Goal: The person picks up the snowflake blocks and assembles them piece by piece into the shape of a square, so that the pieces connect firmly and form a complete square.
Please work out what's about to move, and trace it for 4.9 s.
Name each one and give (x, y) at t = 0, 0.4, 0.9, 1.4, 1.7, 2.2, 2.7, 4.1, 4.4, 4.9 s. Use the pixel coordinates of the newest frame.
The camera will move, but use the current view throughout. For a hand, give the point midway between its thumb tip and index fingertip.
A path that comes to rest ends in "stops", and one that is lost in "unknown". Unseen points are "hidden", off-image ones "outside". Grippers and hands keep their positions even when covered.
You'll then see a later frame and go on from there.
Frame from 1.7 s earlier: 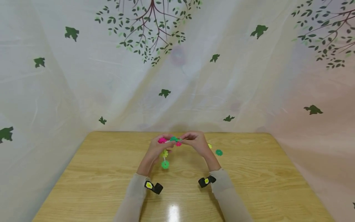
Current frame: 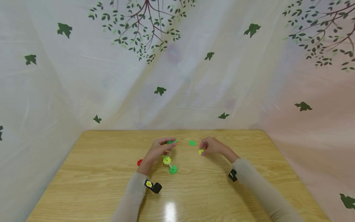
yellow snowflake block: (201, 152) (197, 150) (185, 137) (180, 137) (179, 137) (180, 137) (179, 138) (175, 137) (174, 135) (172, 135)
left hand: (177, 142) (176, 141) (176, 141) (175, 141) (175, 140) (173, 140) (175, 141) (175, 139) (173, 138) (171, 136)
right hand: (202, 152) (197, 149) (186, 135) (181, 134) (181, 135) (180, 135) (180, 136) (178, 135) (182, 133) (191, 139)

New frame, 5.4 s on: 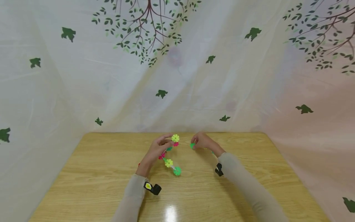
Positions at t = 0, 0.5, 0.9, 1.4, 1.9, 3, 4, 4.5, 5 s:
multicolored snowflake block assembly: (166, 154) (167, 154) (167, 155) (170, 153) (174, 154) (173, 155) stops
yellow snowflake block: (175, 138) (176, 139) (177, 140) (175, 138) (174, 138) (172, 141) (171, 143) stops
light green snowflake block: (192, 146) (189, 145) (184, 137) (181, 137) (180, 138) (178, 142) (177, 143) stops
right hand: (193, 146) (190, 144) (184, 135) (183, 136) (182, 137) (180, 141) (176, 143) (199, 136) (216, 150)

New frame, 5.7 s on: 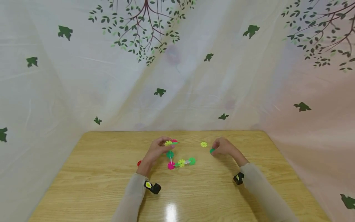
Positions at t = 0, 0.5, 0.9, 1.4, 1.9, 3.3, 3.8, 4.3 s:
teal snowflake block: (212, 150) (197, 142) (181, 138) (180, 139) (178, 140) (176, 141) stops
right hand: (213, 152) (197, 141) (182, 135) (180, 138) (179, 138) (177, 139) (187, 133) (201, 140)

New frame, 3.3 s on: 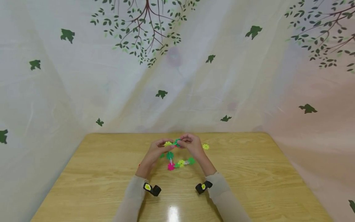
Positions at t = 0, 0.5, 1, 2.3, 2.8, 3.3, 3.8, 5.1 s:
multicolored snowflake block assembly: (171, 157) (171, 157) (170, 157) (169, 157) (169, 157) (171, 157) (171, 157) (161, 159)
yellow snowflake block: (168, 144) (167, 144) (166, 144) (165, 145) (166, 144) (166, 145) (166, 145) (157, 145)
teal snowflake block: (177, 143) (177, 142) (177, 143) (176, 143) (177, 143) (177, 143) (177, 143) (167, 142)
yellow snowflake block: (206, 147) (206, 147) (205, 147) (186, 142) (182, 141) (182, 142) (181, 142) (173, 143)
right hand: (179, 141) (189, 135) (203, 142) (186, 141) (182, 141) (183, 141) (182, 141) (176, 142)

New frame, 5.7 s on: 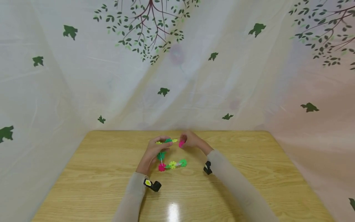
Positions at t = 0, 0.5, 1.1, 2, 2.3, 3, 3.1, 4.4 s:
multicolored snowflake block assembly: (163, 157) (163, 157) (163, 157) (164, 157) (164, 157) (164, 157) (164, 157) (156, 168)
yellow snowflake block: (159, 142) (159, 143) (159, 143) (159, 143) (160, 143) (161, 146) (161, 146) (147, 161)
teal snowflake block: (169, 141) (168, 141) (168, 141) (168, 141) (169, 142) (169, 143) (169, 144) (155, 154)
pink snowflake block: (181, 144) (183, 145) (181, 139) (180, 141) (180, 141) (179, 142) (180, 143) (162, 144)
left hand: (172, 141) (172, 141) (171, 141) (172, 142) (173, 142) (169, 137) (169, 137) (160, 145)
right hand: (182, 145) (184, 143) (182, 138) (180, 139) (180, 139) (179, 139) (179, 140) (162, 142)

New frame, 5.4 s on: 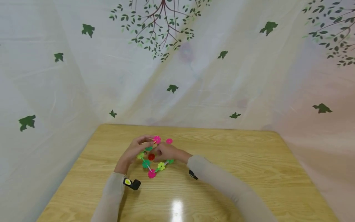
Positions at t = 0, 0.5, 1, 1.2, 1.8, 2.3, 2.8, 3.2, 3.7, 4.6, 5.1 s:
multicolored snowflake block assembly: (148, 163) (149, 163) (151, 164) (153, 163) (161, 164) (172, 163) (178, 165) (182, 170) (183, 173) stops
yellow snowflake block: (140, 155) (142, 155) (144, 155) (145, 156) (152, 158) (163, 159) (167, 163) (171, 171) (172, 176) stops
light green snowflake block: hidden hidden hidden hidden hidden hidden (170, 158) (171, 166) (172, 170) stops
teal snowflake block: (149, 149) (150, 148) (152, 148) (154, 148) (159, 150) (168, 149) (171, 153) (171, 160) (172, 163) stops
yellow snowflake block: (154, 145) (156, 145) (158, 145) (160, 145) (165, 145) (170, 145) (171, 150) (171, 154) (173, 157) stops
pink snowflake block: (157, 140) (159, 139) (160, 140) (161, 140) (165, 140) (171, 139) (173, 143) (172, 147) (173, 151) stops
red snowflake block: (151, 157) (153, 164) (156, 161) (162, 157) (171, 150) (177, 141) (179, 143) (177, 147) (177, 152) stops
green snowflake block: hidden hidden hidden hidden hidden hidden hidden hidden hidden (171, 148) (179, 149)
left hand: (154, 140) (156, 140) (158, 140) (159, 140) (163, 141) (170, 140) (174, 144) (172, 149) (172, 152) stops
right hand: (152, 158) (153, 159) (156, 162) (162, 159) (172, 149) (178, 142) (181, 143) (178, 148) (179, 153) (171, 148) (179, 151)

